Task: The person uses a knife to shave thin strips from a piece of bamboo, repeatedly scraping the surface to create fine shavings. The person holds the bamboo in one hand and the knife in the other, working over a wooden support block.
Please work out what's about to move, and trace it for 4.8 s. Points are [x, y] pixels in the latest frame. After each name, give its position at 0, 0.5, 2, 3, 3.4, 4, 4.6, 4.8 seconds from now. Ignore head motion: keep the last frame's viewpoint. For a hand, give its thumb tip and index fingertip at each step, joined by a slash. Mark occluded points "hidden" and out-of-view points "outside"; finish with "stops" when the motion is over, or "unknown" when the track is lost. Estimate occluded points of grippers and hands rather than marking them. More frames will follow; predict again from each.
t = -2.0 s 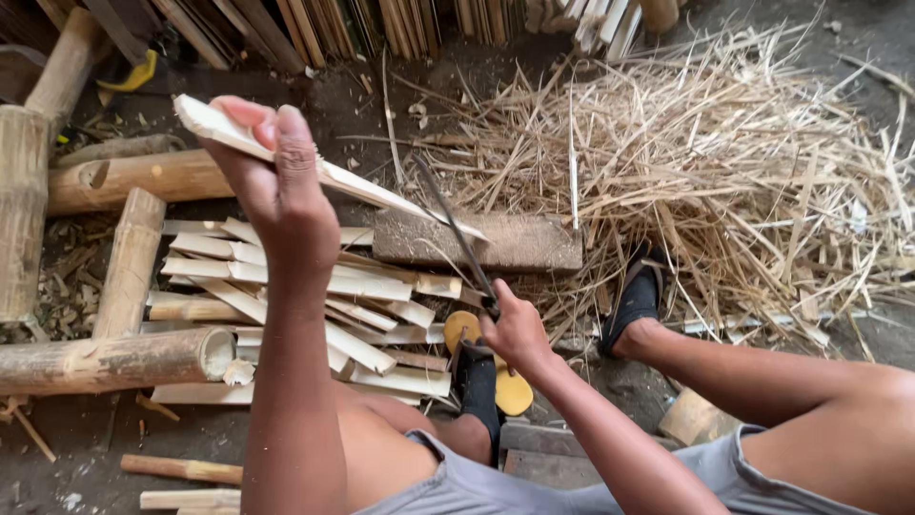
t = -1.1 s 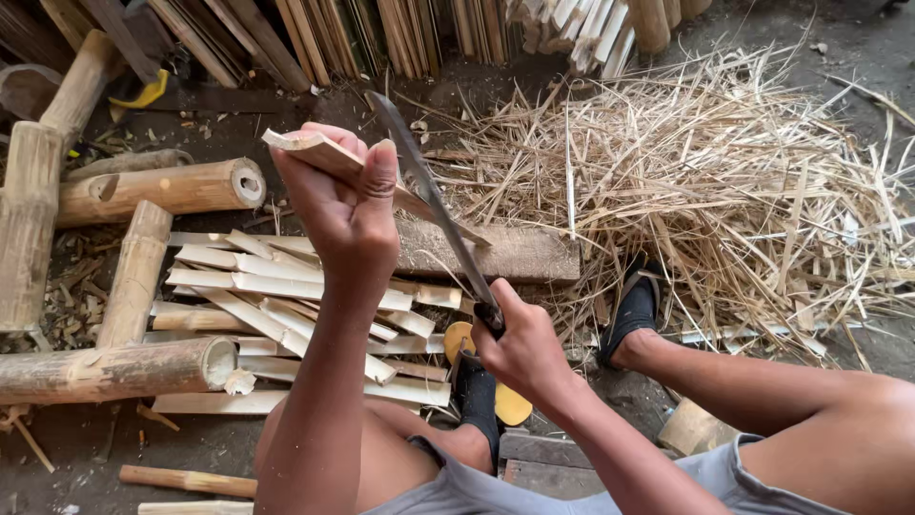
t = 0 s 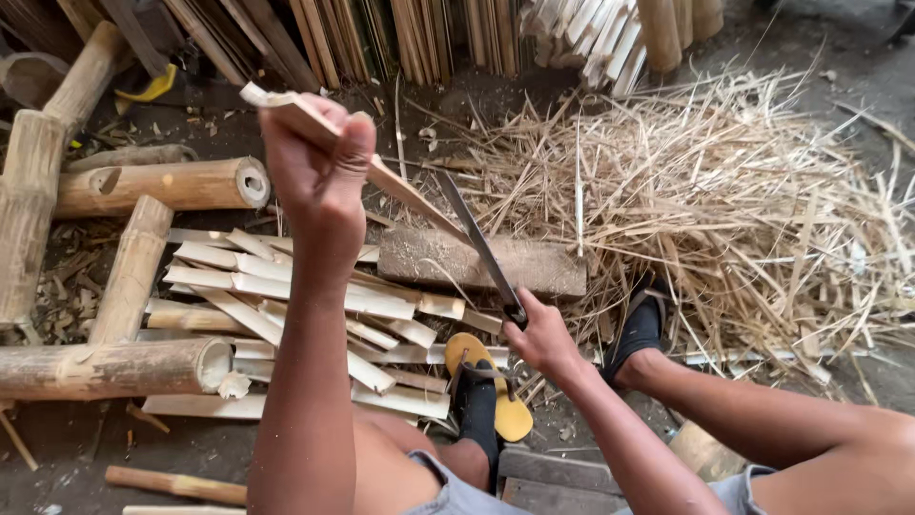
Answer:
long dark-bladed knife: [486, 255] [515, 293] [608, 277] [483, 281] [504, 264] [504, 293] [465, 261] [491, 286]
split bamboo strip: [383, 177] [403, 177] [534, 307] [395, 234] [392, 226] [375, 242] [401, 237] [417, 244]
left hand: [354, 123]/[333, 132] [377, 113]/[359, 129] [516, 247]/[517, 242] [284, 177]/[324, 222] [262, 172]/[312, 216] [246, 161]/[290, 211] [303, 169]/[326, 209] [324, 178]/[337, 214]
right hand: [517, 326]/[520, 314] [538, 353]/[546, 336] [580, 324]/[595, 325] [492, 341]/[502, 324] [515, 324]/[519, 313] [517, 326]/[524, 313] [499, 347]/[502, 335] [498, 323]/[506, 306]

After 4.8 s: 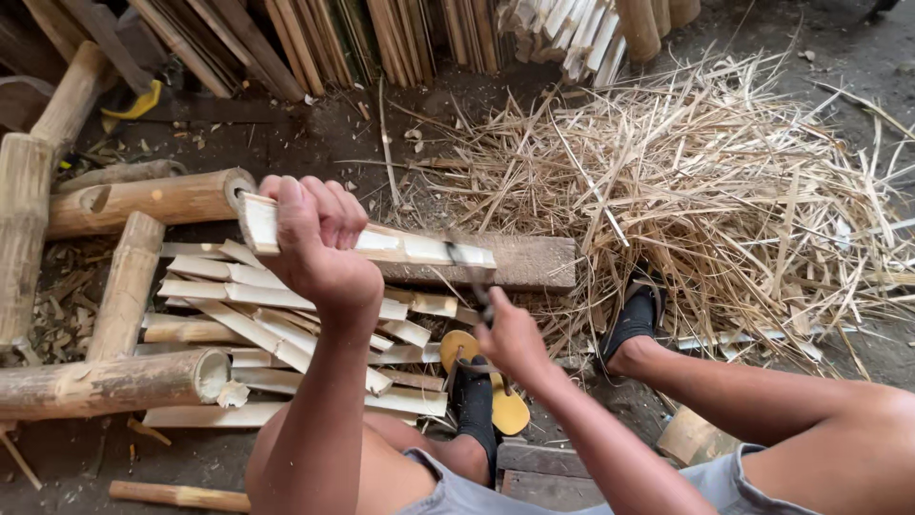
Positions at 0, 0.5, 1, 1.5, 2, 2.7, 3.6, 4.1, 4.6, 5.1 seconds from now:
long dark-bladed knife: [472, 279] [492, 268] [483, 279] [516, 285] [498, 279] [467, 264] [505, 277] [519, 291] [508, 280] [516, 274]
split bamboo strip: [383, 245] [360, 224] [343, 239] [361, 218] [352, 233] [375, 228] [347, 209] [357, 204] [351, 187] [349, 174]
left hand: [279, 182]/[297, 218] [223, 164]/[255, 201] [226, 162]/[251, 201] [213, 172]/[294, 180] [216, 154]/[264, 215] [285, 150]/[299, 210] [232, 149]/[252, 157] [269, 133]/[277, 146] [269, 115]/[267, 125] [256, 97]/[237, 90]
right hand: [481, 316]/[489, 299] [491, 314]/[498, 302] [497, 323]/[507, 313] [528, 330]/[537, 315] [502, 328]/[514, 314] [508, 355]/[516, 336] [528, 334]/[531, 321] [525, 335]/[529, 313] [514, 317]/[525, 298] [527, 326]/[534, 307]

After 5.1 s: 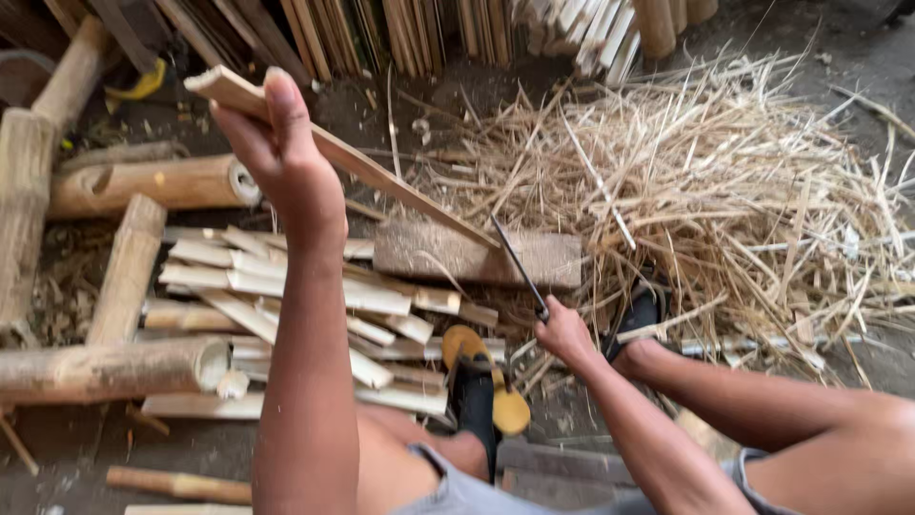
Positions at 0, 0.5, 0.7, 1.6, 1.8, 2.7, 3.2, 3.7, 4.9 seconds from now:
long dark-bladed knife: [525, 275] [511, 270] [481, 272] [268, 384] [263, 377] [270, 306] [458, 193] [519, 241] [493, 241]
split bamboo strip: [365, 169] [375, 135] [298, 157] [209, 426] [197, 450] [208, 465] stops
wide split bamboo strip: [243, 408] [243, 408] [243, 408] [243, 408] [243, 408] [118, 397] [245, 111] [447, 177] [438, 217]
left hand: [276, 89]/[256, 82] [444, 146]/[417, 150] [400, 192]/[415, 207] [263, 417]/[260, 429] [253, 435]/[235, 461] [186, 367]/[196, 364] [321, 115]/[323, 95] [406, 96]/[380, 63] [360, 167]/[372, 168]
right hand: [534, 328]/[542, 309] [528, 325]/[535, 318] [499, 328]/[507, 320] [327, 396]/[328, 383] [321, 387]/[324, 375] [322, 340]/[332, 325] [481, 267]/[494, 257] [546, 322]/[556, 308] [524, 319]/[536, 308]

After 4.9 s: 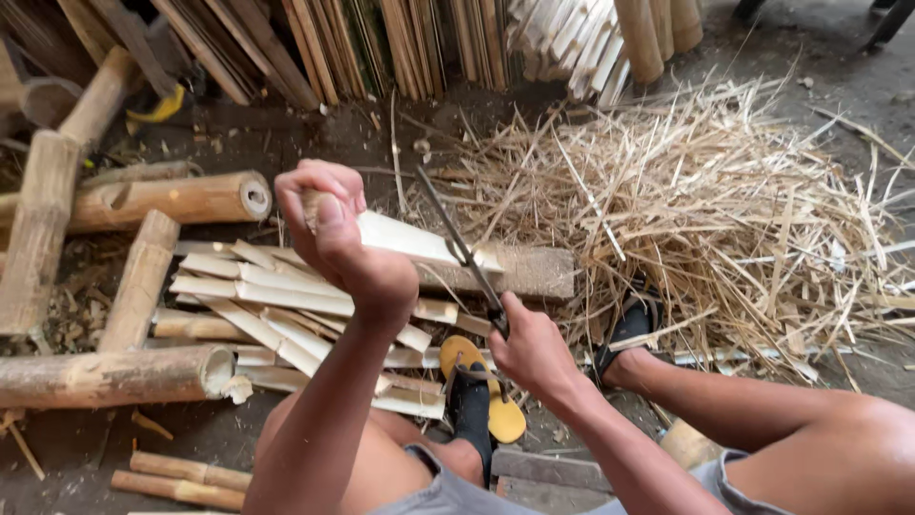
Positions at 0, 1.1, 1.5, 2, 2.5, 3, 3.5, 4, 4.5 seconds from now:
long dark-bladed knife: [467, 257] [494, 278] [492, 282] [452, 246] [452, 218] [430, 229] [471, 249] [467, 257] [442, 251]
wide split bamboo strip: [400, 239] [382, 213] [392, 210] [403, 239] [419, 240] [414, 248] [411, 237] [405, 246] [375, 225]
left hand: [332, 199]/[344, 198] [286, 171]/[317, 172] [288, 151]/[318, 159] [331, 203]/[344, 205] [352, 226]/[356, 229] [348, 216]/[352, 218] [335, 223]/[344, 226] [322, 206]/[330, 209] [255, 181]/[274, 188]
right hand: [494, 329]/[506, 319] [492, 318]/[498, 301] [510, 329]/[514, 314] [494, 329]/[501, 315] [493, 331]/[507, 314] [481, 315]/[493, 302] [490, 329]/[504, 297] [488, 330]/[494, 311] [476, 317]/[485, 294]

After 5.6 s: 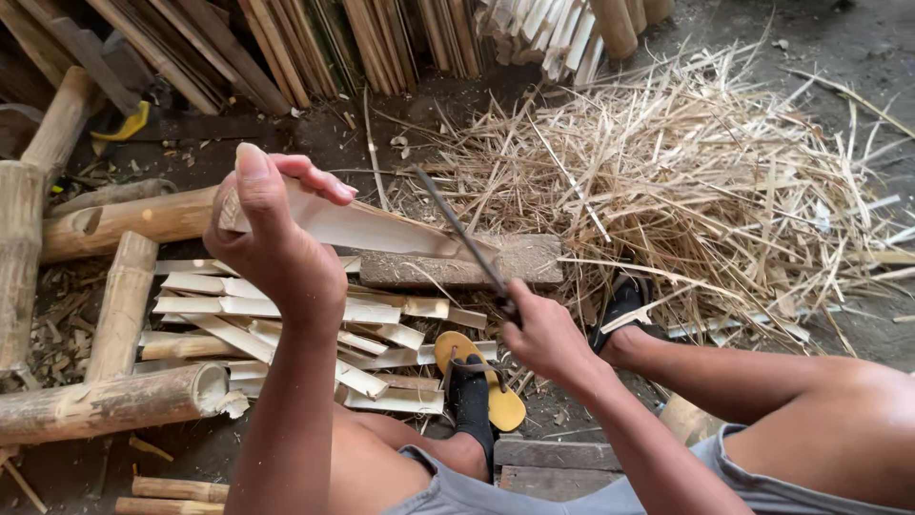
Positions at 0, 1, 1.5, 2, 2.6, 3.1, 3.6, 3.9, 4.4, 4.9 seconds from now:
long dark-bladed knife: [473, 249] [394, 237] [474, 245] [471, 257] [500, 277] [433, 232] [478, 257] [492, 265] [521, 280] [454, 235]
wide split bamboo strip: [365, 227] [338, 213] [351, 222] [345, 229] [333, 219] [385, 207] [366, 203] [351, 192] [364, 195] [382, 209]
left hand: [246, 161]/[305, 181] [171, 155]/[240, 194] [226, 139]/[263, 190] [216, 141]/[244, 192] [167, 123]/[218, 168] [347, 182]/[314, 174] [303, 156]/[274, 150] [291, 148]/[267, 146] [312, 148]/[284, 150] [341, 162]/[304, 160]
right hand: [511, 326]/[514, 306] [461, 327]/[468, 312] [507, 319]/[513, 301] [505, 328]/[504, 311] [523, 331]/[531, 319] [492, 338]/[504, 325] [511, 332]/[510, 314] [528, 325]/[534, 306] [538, 331]/[544, 316] [482, 324]/[486, 311]

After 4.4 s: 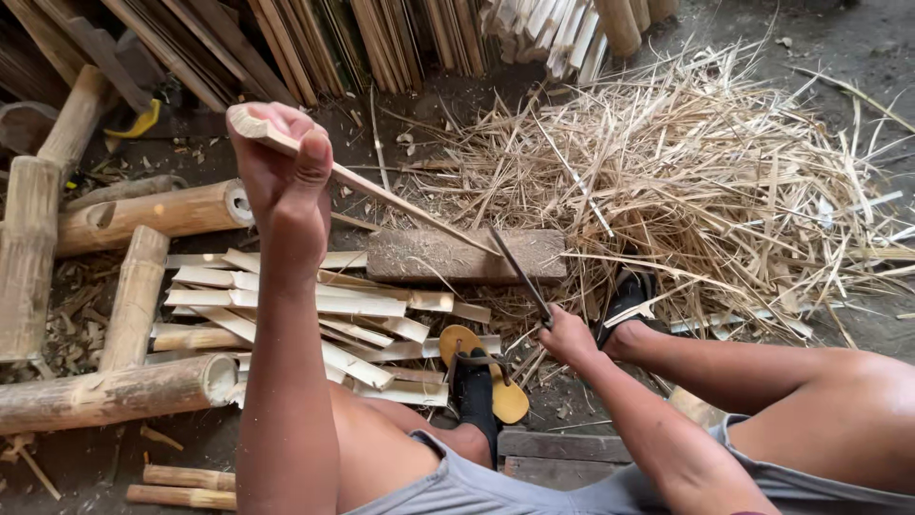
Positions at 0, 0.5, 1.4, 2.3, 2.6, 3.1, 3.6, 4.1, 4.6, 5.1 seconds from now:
long dark-bladed knife: [523, 279] [458, 231] [443, 233] [526, 274] [540, 267] [543, 268] [506, 300] [513, 291] [447, 281] [477, 273]
wide split bamboo strip: [372, 189] [390, 203] [363, 187] [381, 179] [362, 254] [397, 172] [352, 186] [356, 198] [348, 237] [357, 244]
left hand: [321, 141]/[293, 144] [351, 155]/[313, 154] [298, 134]/[277, 147] [309, 115]/[292, 115] [424, 231]/[441, 265] [429, 185]/[434, 174] [341, 133]/[335, 155] [354, 143]/[342, 166] [242, 196]/[279, 219] [246, 187]/[285, 222]
right hand: [539, 329]/[546, 315] [485, 320]/[489, 307] [494, 324]/[499, 313] [543, 324]/[552, 311] [549, 312]/[555, 306] [551, 321]/[558, 314] [517, 356]/[520, 340] [530, 336]/[537, 322] [461, 338]/[475, 317] [501, 326]/[507, 311]

